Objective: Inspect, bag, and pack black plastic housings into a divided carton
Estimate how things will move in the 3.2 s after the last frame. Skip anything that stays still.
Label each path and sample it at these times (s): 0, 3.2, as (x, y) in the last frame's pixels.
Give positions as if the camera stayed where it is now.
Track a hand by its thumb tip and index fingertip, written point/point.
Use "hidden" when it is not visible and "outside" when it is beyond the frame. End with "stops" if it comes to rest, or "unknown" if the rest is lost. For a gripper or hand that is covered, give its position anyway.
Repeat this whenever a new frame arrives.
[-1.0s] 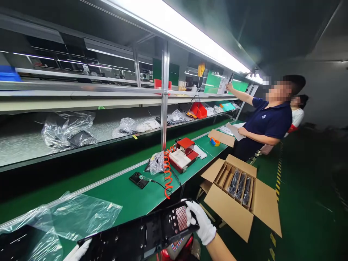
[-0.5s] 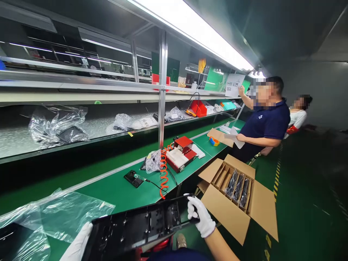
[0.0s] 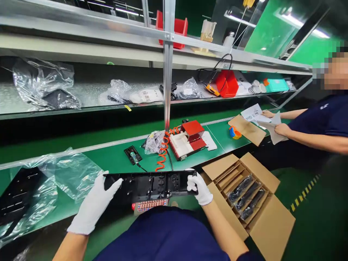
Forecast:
long black plastic housing: (150, 186) (126, 155)
left hand: (123, 176)/(114, 174) (42, 150)/(66, 141)
right hand: (189, 178)/(187, 172) (175, 149)/(173, 165)

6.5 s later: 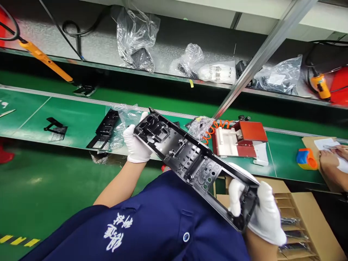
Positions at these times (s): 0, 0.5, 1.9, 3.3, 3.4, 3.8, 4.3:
long black plastic housing: (193, 165) (194, 150) (131, 124) (190, 147) (189, 147) (190, 148) (186, 148)
left hand: (133, 123)/(147, 114) (143, 117)/(158, 117) (104, 108)/(127, 105) (173, 118)/(192, 117) (172, 118)/(192, 117) (175, 118)/(192, 118) (175, 121)/(187, 122)

